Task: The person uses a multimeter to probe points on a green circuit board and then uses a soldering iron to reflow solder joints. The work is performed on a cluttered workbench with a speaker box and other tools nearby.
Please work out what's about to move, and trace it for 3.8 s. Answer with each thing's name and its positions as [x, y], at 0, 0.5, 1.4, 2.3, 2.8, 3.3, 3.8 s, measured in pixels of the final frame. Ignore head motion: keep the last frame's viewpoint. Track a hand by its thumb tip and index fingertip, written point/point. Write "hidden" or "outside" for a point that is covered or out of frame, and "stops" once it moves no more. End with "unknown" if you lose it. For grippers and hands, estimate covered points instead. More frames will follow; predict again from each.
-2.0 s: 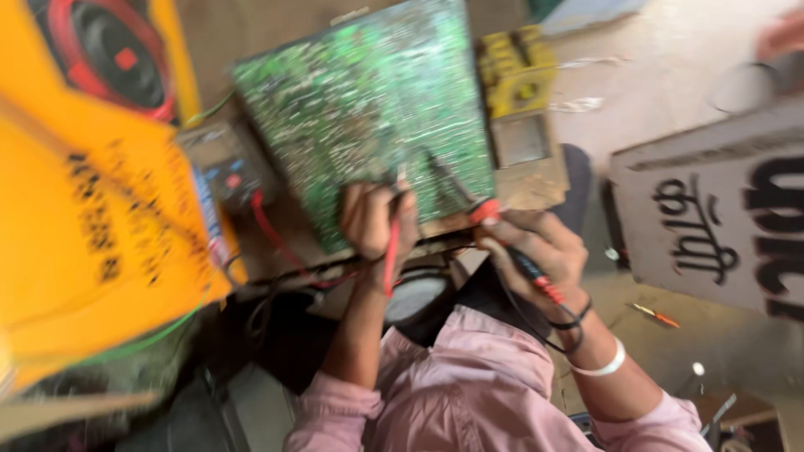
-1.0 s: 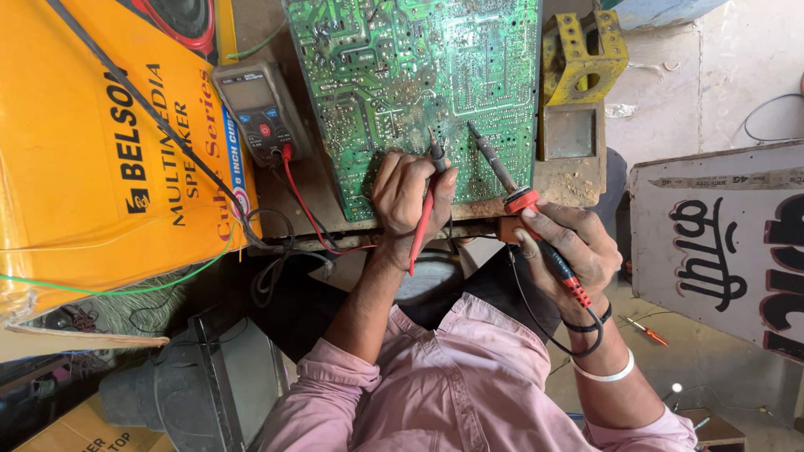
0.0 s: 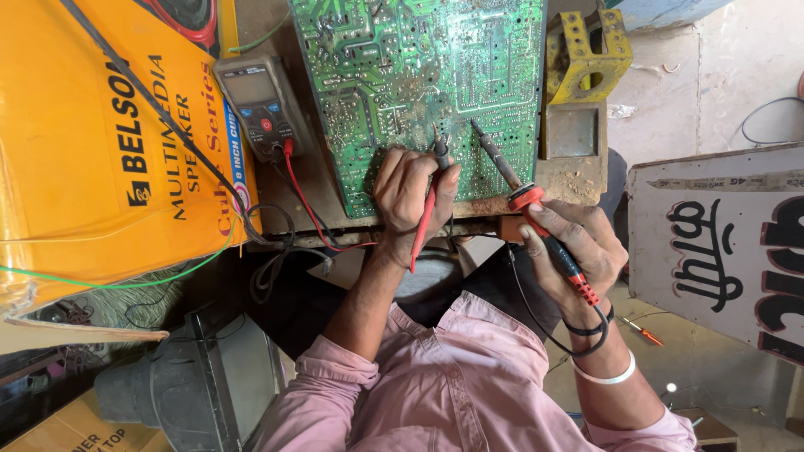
red and black soldering iron: [529, 203] [519, 208] [514, 202] [520, 194] [517, 196] [525, 194] [535, 183]
right hand: [524, 225]/[537, 205] [511, 227]/[525, 212] [505, 223]/[516, 206] [510, 215]/[527, 195] [512, 219]/[525, 196] [520, 215]/[537, 194] [532, 209]/[548, 180]

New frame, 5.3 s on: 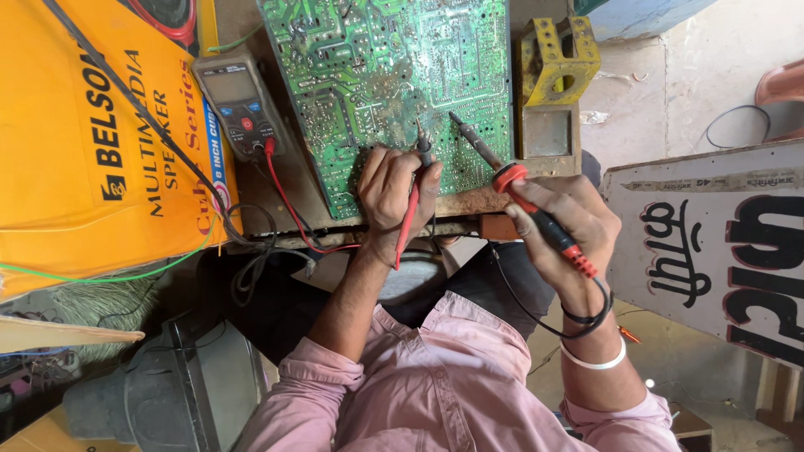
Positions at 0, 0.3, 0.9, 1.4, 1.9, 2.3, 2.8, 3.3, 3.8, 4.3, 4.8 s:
red and black soldering iron: [515, 183] [522, 177] [518, 180] [513, 181] [552, 177] [532, 180] [528, 178] [528, 179] [625, 169] [605, 178] [558, 185]
left hand: [442, 161]/[420, 165] [442, 161]/[420, 165] [440, 160]/[421, 165] [441, 160]/[421, 162] [441, 161]/[420, 165] [442, 161]/[420, 164] [443, 161]/[422, 164] [444, 162]/[422, 166] [449, 162]/[428, 164] [447, 161]/[425, 165] [427, 169]/[412, 162]
right hand: [511, 206]/[523, 181] [515, 199]/[532, 175] [517, 205]/[527, 182] [514, 209]/[519, 183] [541, 197]/[563, 177] [526, 200]/[544, 177] [526, 200]/[539, 178] [521, 202]/[538, 183] [629, 181]/[633, 173] [608, 190]/[617, 178] [557, 197]/[569, 186]

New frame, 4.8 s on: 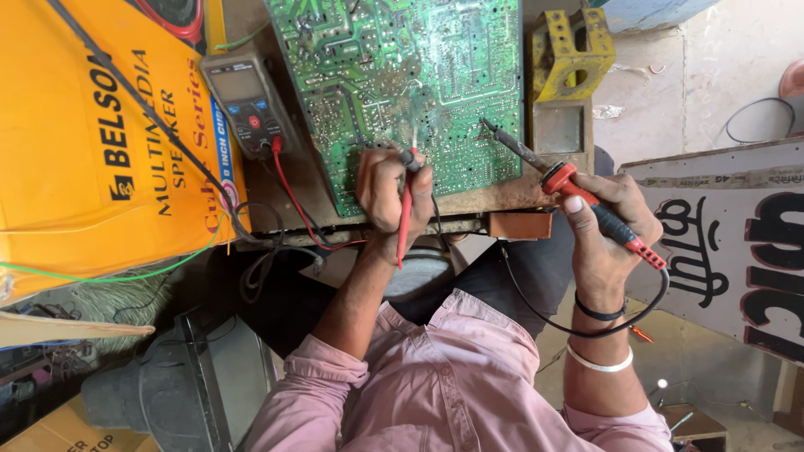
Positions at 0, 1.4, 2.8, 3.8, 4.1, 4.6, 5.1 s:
red and black soldering iron: [565, 183] [537, 177] [546, 164] [545, 154] [548, 148] [551, 141] [534, 173]
right hand: [564, 195]/[576, 184] [541, 194]/[547, 176] [561, 169]/[555, 160] [563, 167]/[559, 148] [570, 155]/[563, 143] [577, 136]/[559, 134] [543, 192]/[543, 172]

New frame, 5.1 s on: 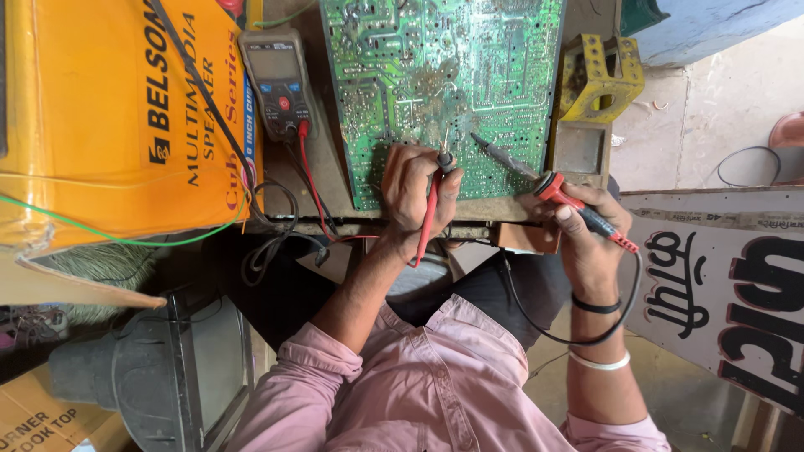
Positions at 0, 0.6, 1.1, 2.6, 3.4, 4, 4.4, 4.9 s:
red and black soldering iron: [554, 191] [551, 197] [564, 192] [555, 196] [556, 193] [557, 191] [559, 191] [769, 269]
right hand: [562, 211]/[562, 192] [571, 209]/[562, 192] [587, 197]/[571, 190] [572, 208]/[566, 192] [571, 208]/[569, 193] [573, 202]/[564, 188] [578, 204]/[568, 191] [789, 293]/[766, 274]

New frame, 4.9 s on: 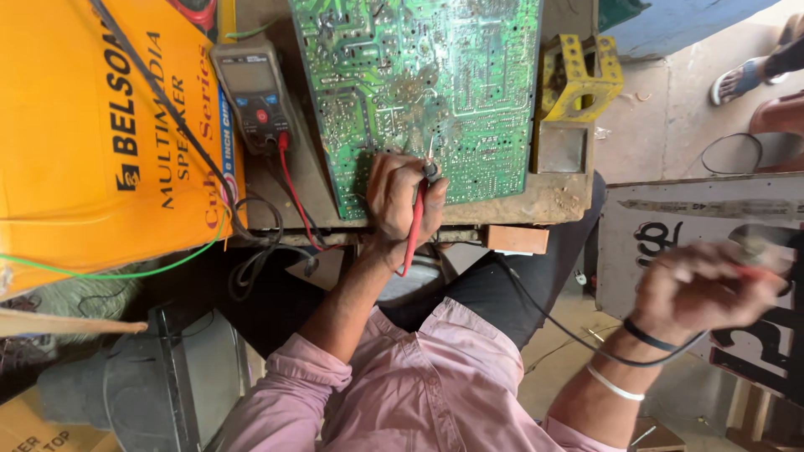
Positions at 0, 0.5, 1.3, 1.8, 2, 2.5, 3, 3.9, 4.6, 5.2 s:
red and black soldering iron: [754, 261] [552, 189] [549, 181] [551, 182] [558, 183] [564, 180] [551, 181] [538, 203] [614, 230] [553, 199]
red and black multimeter probes: [418, 208] [417, 204] [418, 206] [418, 207] [422, 206] [418, 204] [417, 205] [417, 204] [370, 227] [421, 203]
left hand: [446, 177]/[427, 172] [445, 174]/[427, 169] [445, 175]/[426, 170] [447, 176]/[427, 170] [446, 173]/[425, 172] [445, 173]/[426, 168] [445, 175]/[424, 170] [446, 174]/[424, 170] [387, 195]/[372, 193] [448, 171]/[428, 168]
right hand: [773, 284]/[751, 266] [581, 196]/[566, 187] [567, 192]/[563, 181] [566, 196]/[564, 180] [572, 195]/[568, 182] [586, 192]/[577, 181] [570, 190]/[565, 177] [554, 202]/[549, 206] [644, 234]/[623, 223] [582, 205]/[571, 203]

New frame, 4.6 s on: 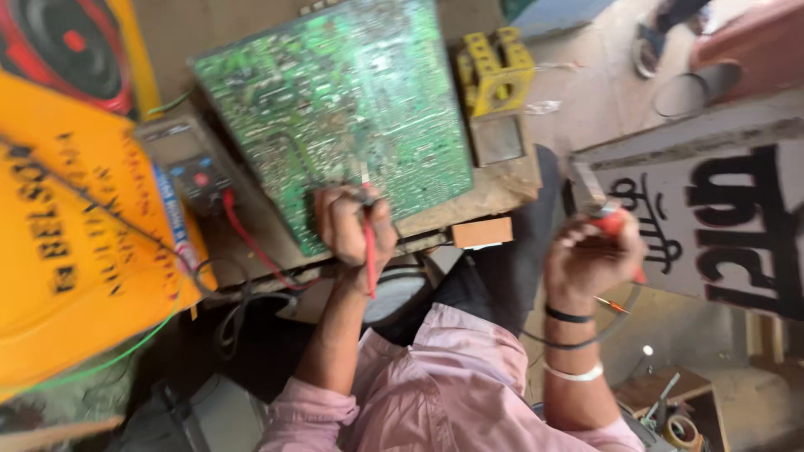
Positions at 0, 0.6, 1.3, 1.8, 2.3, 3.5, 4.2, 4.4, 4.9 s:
red and black soldering iron: [609, 220] [547, 193] [533, 192] [529, 194] [527, 194] [529, 190] [533, 191] [542, 187] [540, 178]
red and black multimeter probes: [368, 232] [416, 206] stops
left hand: [383, 200]/[368, 199] [440, 173]/[421, 171] stops
right hand: [639, 221]/[618, 212] [575, 197]/[564, 196] [554, 200]/[546, 190] [549, 207]/[544, 192] [546, 208]/[542, 193] [549, 201]/[543, 191] [549, 206]/[547, 188] [565, 196]/[555, 190] [563, 187]/[554, 180]

